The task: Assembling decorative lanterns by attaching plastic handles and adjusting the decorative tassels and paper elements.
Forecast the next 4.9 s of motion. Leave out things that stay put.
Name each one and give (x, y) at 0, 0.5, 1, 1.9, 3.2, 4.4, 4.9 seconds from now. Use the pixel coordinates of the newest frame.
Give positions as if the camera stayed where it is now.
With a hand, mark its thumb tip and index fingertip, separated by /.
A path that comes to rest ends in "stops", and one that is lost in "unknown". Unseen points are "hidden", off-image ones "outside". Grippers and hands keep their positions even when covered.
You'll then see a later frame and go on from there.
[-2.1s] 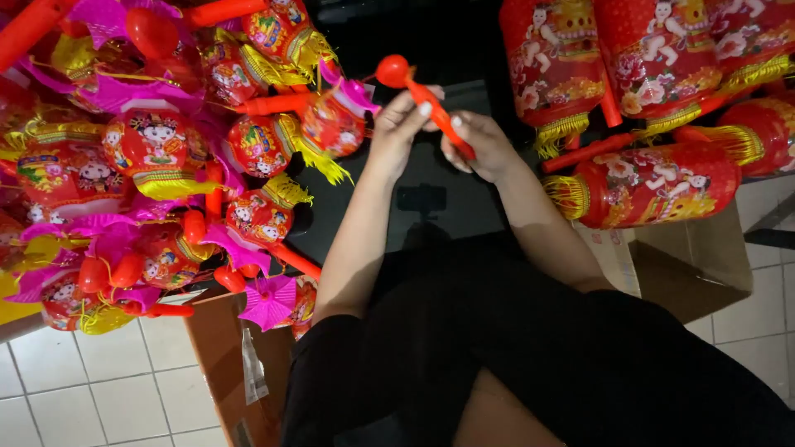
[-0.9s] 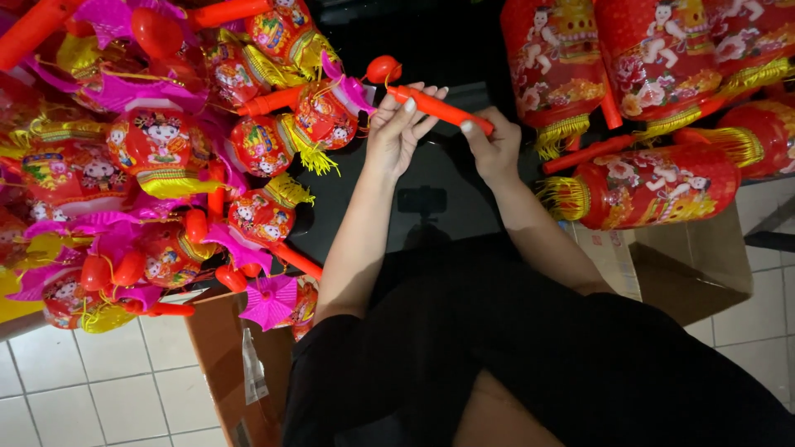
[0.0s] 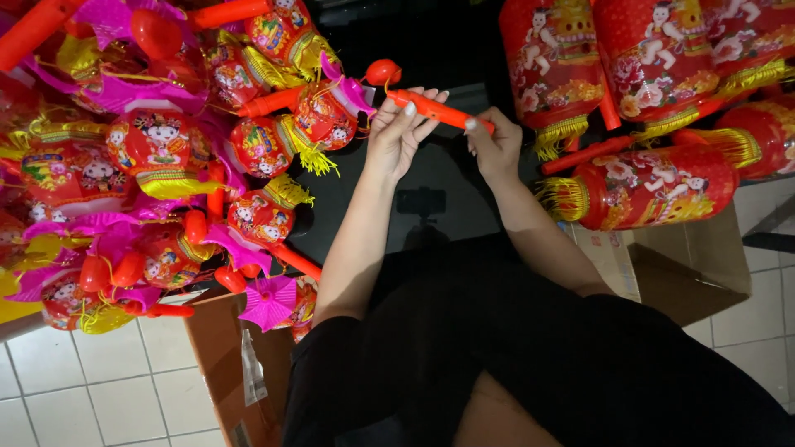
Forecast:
red plastic lantern handle: (441, 112) (441, 112) (443, 111) (413, 143) (440, 68) (435, 125) (441, 120)
right hand: (469, 119)/(469, 131) (468, 121)/(465, 126) (462, 126)/(473, 114) (402, 160)/(405, 136) (430, 81)/(438, 64) (442, 140)/(442, 135) (450, 136)/(454, 124)

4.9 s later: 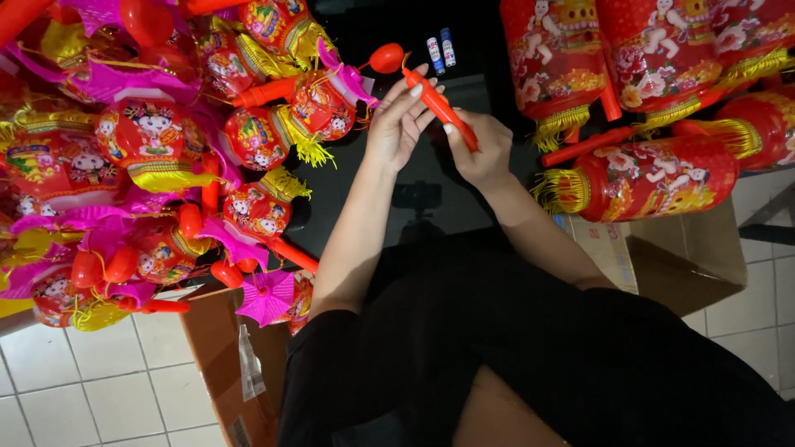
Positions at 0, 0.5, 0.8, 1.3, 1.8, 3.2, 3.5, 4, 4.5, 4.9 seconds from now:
left hand: (419, 92)/(424, 69) (419, 92)/(422, 71) (417, 87)/(419, 67) (423, 93)/(425, 62) (428, 96)/(428, 67) (444, 106)/(434, 78) (447, 109)/(435, 86) (451, 111)/(437, 86) (451, 111)/(447, 82) (441, 125)/(437, 97)
right hand: (452, 126)/(456, 114) (445, 128)/(455, 118) (448, 122)/(440, 123) (449, 120)/(444, 119) (457, 113)/(454, 130) (446, 117)/(434, 116) (453, 121)/(439, 117) (453, 120)/(442, 119) stops

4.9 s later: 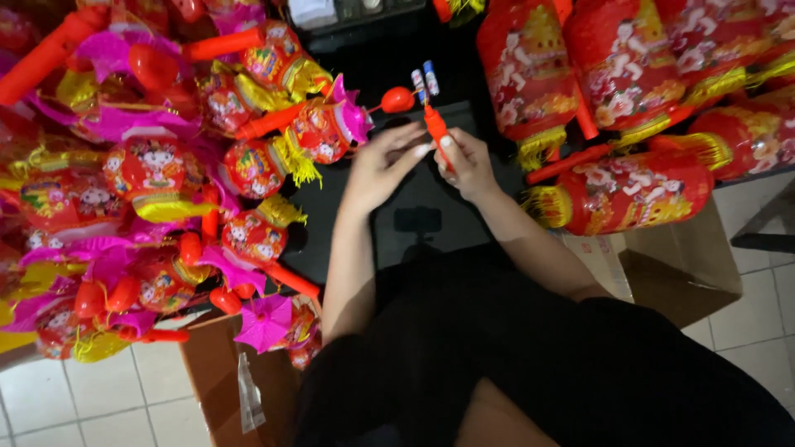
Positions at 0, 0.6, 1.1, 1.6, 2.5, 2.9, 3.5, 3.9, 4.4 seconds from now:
small round red lantern with pink roof and yellow tassel: (322, 130) (349, 128) (377, 139) (402, 152) stops
left hand: (425, 150)/(420, 124) (377, 155)/(334, 89) (385, 150)/(348, 103) (386, 158)/(383, 125) stops

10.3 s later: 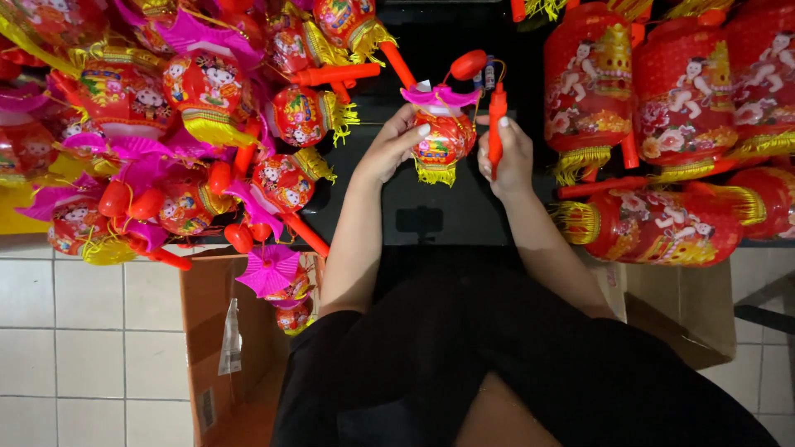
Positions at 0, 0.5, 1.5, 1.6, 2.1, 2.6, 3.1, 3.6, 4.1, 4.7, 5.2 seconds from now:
small round red lantern with pink roof and yellow tassel: (441, 134) (440, 134) (437, 133) (437, 133) (437, 131) (435, 131) (433, 131) (433, 130) (435, 132) (454, 148) (453, 159)
red plastic lantern handle: (497, 125) (496, 123) (494, 126) (495, 125) (496, 125) (494, 125) (496, 125) (498, 126) (498, 125) (521, 140) (495, 153)
left hand: (429, 129)/(435, 105) (427, 129)/(434, 103) (424, 127)/(431, 103) (425, 126)/(432, 103) (420, 122)/(431, 103) (417, 121)/(429, 105) (416, 121)/(427, 104) (416, 120)/(428, 103) (414, 120)/(426, 103) (454, 184)/(432, 111) (436, 187)/(445, 176)
right hand: (502, 119)/(480, 121) (502, 120)/(481, 124) (500, 120)/(479, 125) (500, 121)/(479, 128) (501, 121)/(479, 117) (501, 123)/(479, 127) (502, 122)/(481, 129) (505, 124)/(483, 131) (504, 123)/(482, 123) (500, 151)/(501, 130) (499, 184)/(487, 164)

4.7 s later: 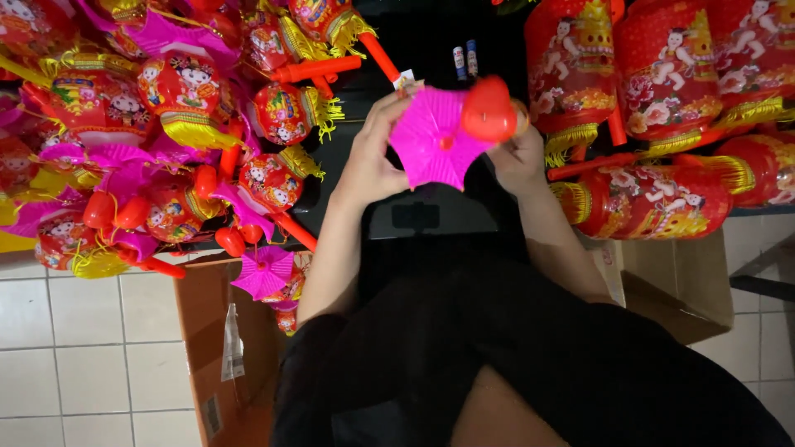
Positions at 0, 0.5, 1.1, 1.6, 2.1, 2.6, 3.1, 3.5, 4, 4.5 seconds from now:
small round red lantern with pink roof and yellow tassel: (440, 134) (439, 144) (409, 136) (385, 96) stops
red plastic lantern handle: (509, 124) (483, 138) (490, 118) (483, 123) (476, 129) (473, 132) (469, 134) stops
left hand: (445, 173)/(417, 100) (426, 177)/(434, 165) (421, 135)/(406, 118) (476, 160)/(465, 132) (474, 114)/(484, 100) (468, 115)/(477, 101) (463, 121)/(466, 107) stops
right hand: (489, 137)/(488, 116) (490, 169)/(476, 150) (498, 111)/(474, 110) (490, 118)/(469, 116) (481, 120)/(469, 128) (477, 123)/(468, 138) (472, 131)/(461, 139) stops

